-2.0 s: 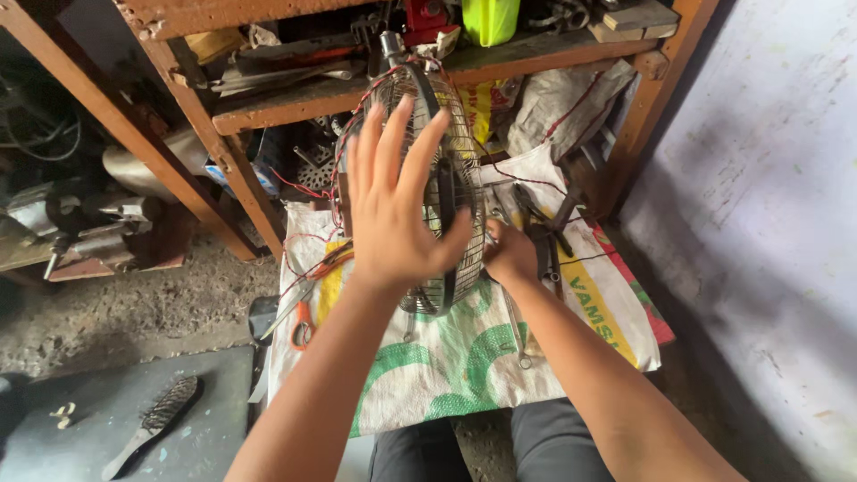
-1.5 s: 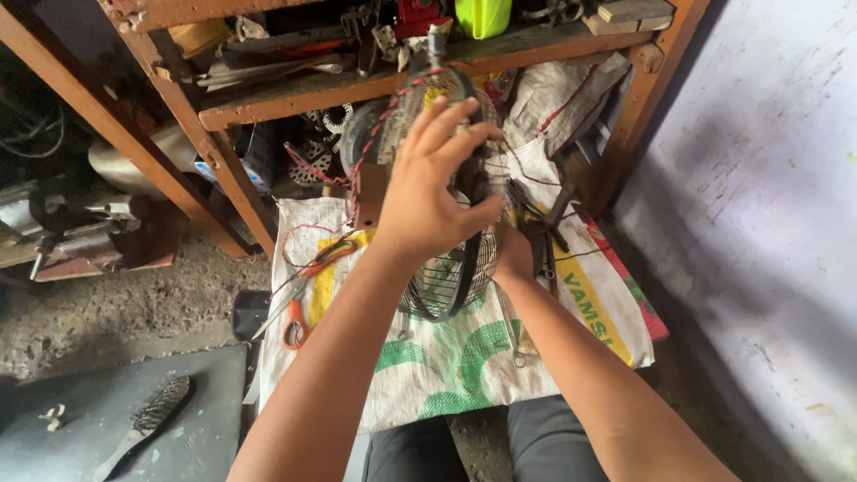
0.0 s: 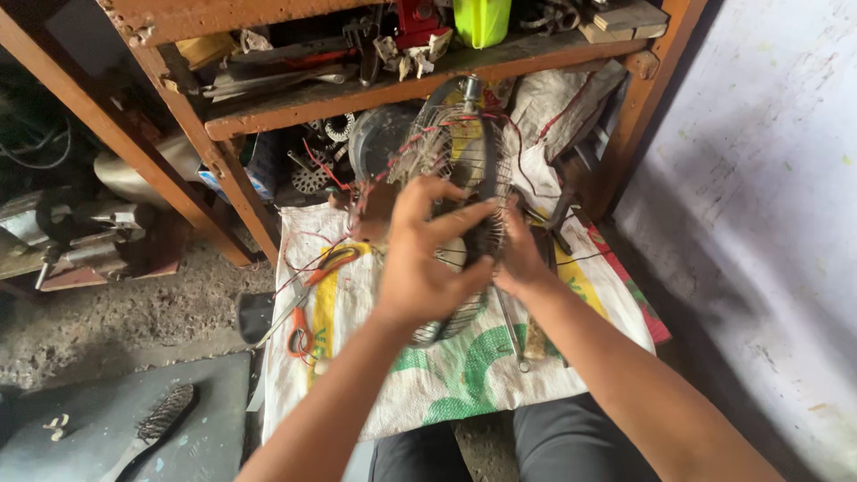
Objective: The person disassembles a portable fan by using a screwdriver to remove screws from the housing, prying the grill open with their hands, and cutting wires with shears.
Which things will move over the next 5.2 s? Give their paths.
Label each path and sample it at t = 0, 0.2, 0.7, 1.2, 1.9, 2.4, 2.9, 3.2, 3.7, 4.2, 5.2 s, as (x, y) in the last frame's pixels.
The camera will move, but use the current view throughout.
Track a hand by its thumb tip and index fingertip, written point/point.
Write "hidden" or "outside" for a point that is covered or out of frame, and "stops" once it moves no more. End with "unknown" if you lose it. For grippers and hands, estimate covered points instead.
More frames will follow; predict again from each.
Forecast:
portable fan with wire grill: (435, 214) (433, 212) (408, 216) (404, 217) (390, 218) (375, 223) (374, 227) (374, 223) (377, 225) (374, 232) (360, 225)
long screwdriver with blue and red handle: hidden hidden hidden hidden hidden (535, 146) (578, 185) (563, 175) (505, 214) (523, 112) (540, 212)
left hand: (481, 261)/(486, 201) (531, 229)/(530, 183) (544, 181)/(510, 123) (498, 175)/(478, 133) (447, 167)/(438, 128) (422, 177)/(414, 137) (417, 180)/(408, 141) (417, 178)/(410, 140) (419, 178)/(412, 136) (445, 189)/(427, 139) (437, 141)/(417, 104)
right hand: (522, 194)/(470, 195) (521, 207)/(480, 194) (529, 191)/(497, 184) (522, 206)/(505, 210) (493, 225)/(487, 227) (515, 162)/(513, 158) (528, 186)/(526, 173) (535, 192)/(503, 162) (483, 215)/(475, 205) (529, 158)/(509, 137) (551, 228)/(537, 221)

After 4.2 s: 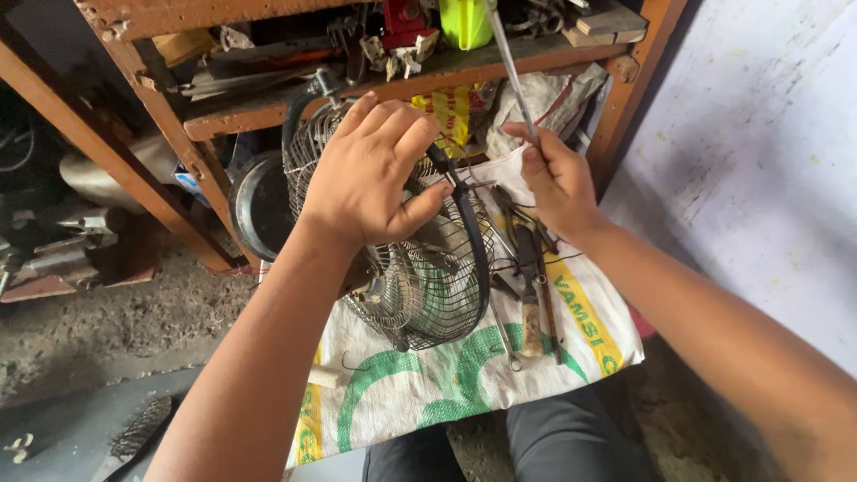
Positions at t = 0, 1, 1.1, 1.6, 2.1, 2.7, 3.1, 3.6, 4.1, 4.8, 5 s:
portable fan with wire grill: (375, 224) (358, 218) (357, 218) (359, 220) (358, 220) (361, 218) stops
long screwdriver with blue and red handle: (522, 107) (535, 208) (534, 210) (539, 213) (540, 220) (545, 214) (541, 226) (532, 231) (534, 242) (580, 227) (591, 226)
left hand: (448, 181)/(429, 130) (438, 133)/(419, 95) (436, 135)/(430, 92) (422, 134)/(428, 117) (426, 132)/(428, 118) stops
right hand: (527, 153)/(507, 132) (546, 224)/(531, 217) (546, 224)/(526, 225) (555, 221)/(544, 226) (542, 216)/(532, 230) (536, 218)/(539, 210) (517, 208)/(504, 219) (497, 205)/(498, 192) (525, 280)/(520, 229) (680, 296)/(642, 274) (696, 269)/(656, 274)

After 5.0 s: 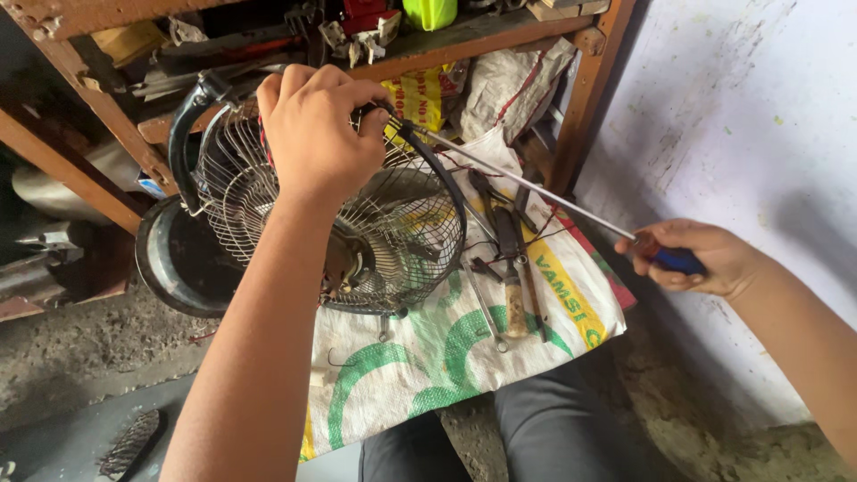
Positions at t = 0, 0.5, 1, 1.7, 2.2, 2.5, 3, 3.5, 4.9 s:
portable fan with wire grill: (324, 209) (329, 208) (329, 208) (329, 212) (330, 215) (332, 215) (332, 213) (336, 215) (297, 213)
long screwdriver with blue and red handle: (562, 202) (561, 202) (559, 215) (555, 211) (549, 228) (558, 226) (552, 218) (553, 224) (517, 186)
left hand: (383, 116)/(381, 100) (383, 118)/(382, 103) (397, 112)/(383, 105) (382, 121)/(384, 108) (390, 122)/(384, 108) (387, 122)/(388, 112) (394, 123)/(385, 109) (423, 145)/(393, 111) (319, 82)/(302, 89)
right hand: (667, 236)/(629, 245) (655, 249)/(645, 228) (646, 267)/(638, 245) (655, 261)/(634, 247) (622, 285)/(613, 263) (645, 264)/(615, 279) (642, 264)/(618, 248) (610, 268)/(599, 245) (545, 233)/(550, 218)

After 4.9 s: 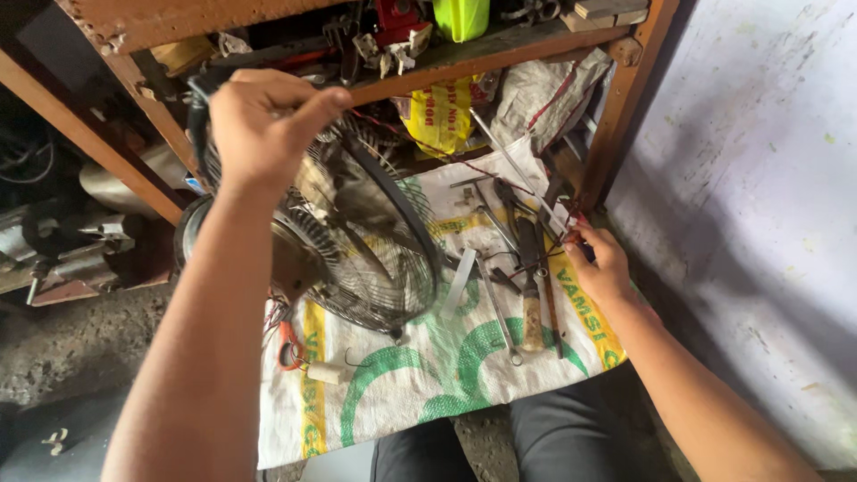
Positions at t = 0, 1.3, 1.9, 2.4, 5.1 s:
portable fan with wire grill: (315, 221) (333, 221) (340, 220) (348, 217) (337, 215)
long screwdriver with blue and red handle: (540, 198) (536, 205) (531, 201) (478, 129) hidden
left hand: (340, 97)/(325, 104) (382, 115)/(365, 122) (399, 121)/(390, 115) (451, 74)/(414, 122) (413, 74)/(403, 102)
right hand: (567, 246)/(573, 231) (566, 250)/(571, 232) (566, 251)/(570, 233) (511, 211)/(507, 187) unknown

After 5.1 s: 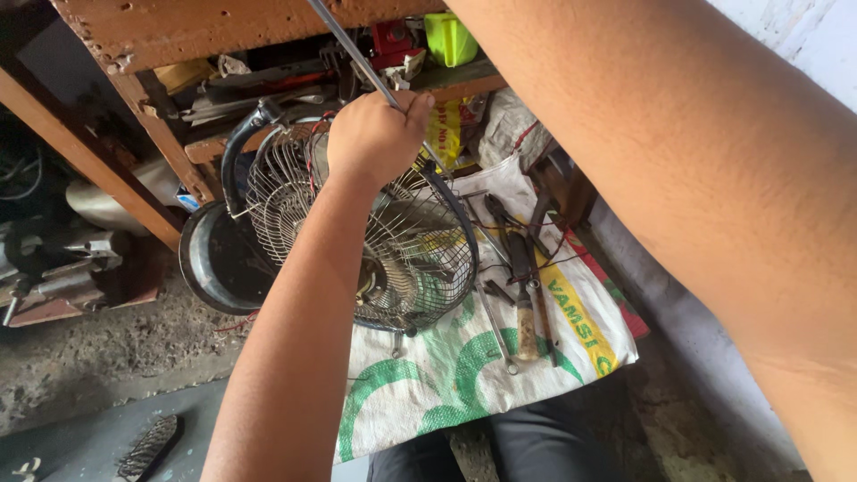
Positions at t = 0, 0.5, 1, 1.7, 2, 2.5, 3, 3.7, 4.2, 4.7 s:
long screwdriver with blue and red handle: hidden hidden (371, 60) (638, 217) (641, 227) (612, 225) (609, 245) (612, 255) (598, 276) (602, 271)
left hand: (426, 98)/(415, 123) (425, 97)/(415, 119) (435, 127)/(404, 125) (433, 152)/(429, 150) (431, 165)/(433, 159) (426, 180)/(434, 163) (420, 184)/(430, 162) stops

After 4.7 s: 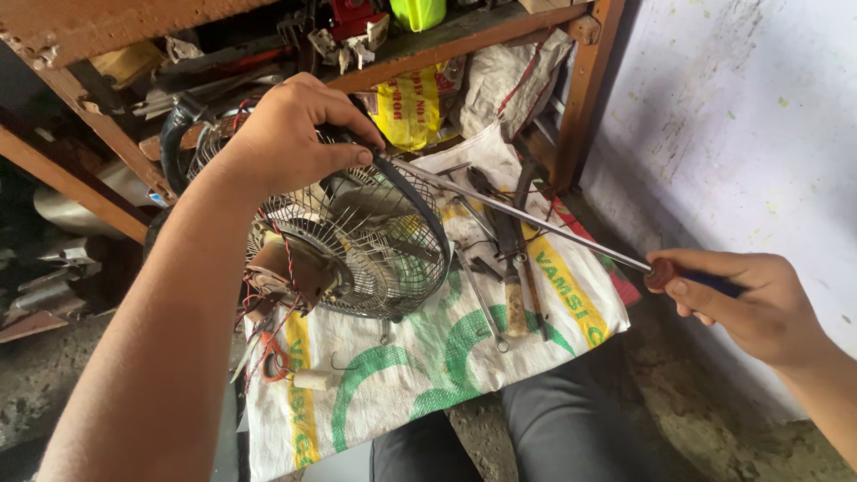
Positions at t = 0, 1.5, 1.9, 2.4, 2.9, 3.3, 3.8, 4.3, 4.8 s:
long screwdriver with blue and red handle: (576, 237) (584, 245) (593, 243) (591, 247) (586, 251) (575, 257) (568, 255) (584, 256) (584, 268)
right hand: (677, 285)/(659, 261) (696, 310)/(679, 272) (753, 269)/(714, 255) (693, 307)/(691, 269) (691, 303)/(679, 267) (687, 316)/(673, 287) (666, 314)/(653, 294) (735, 303)/(666, 278) (704, 348)/(685, 295)

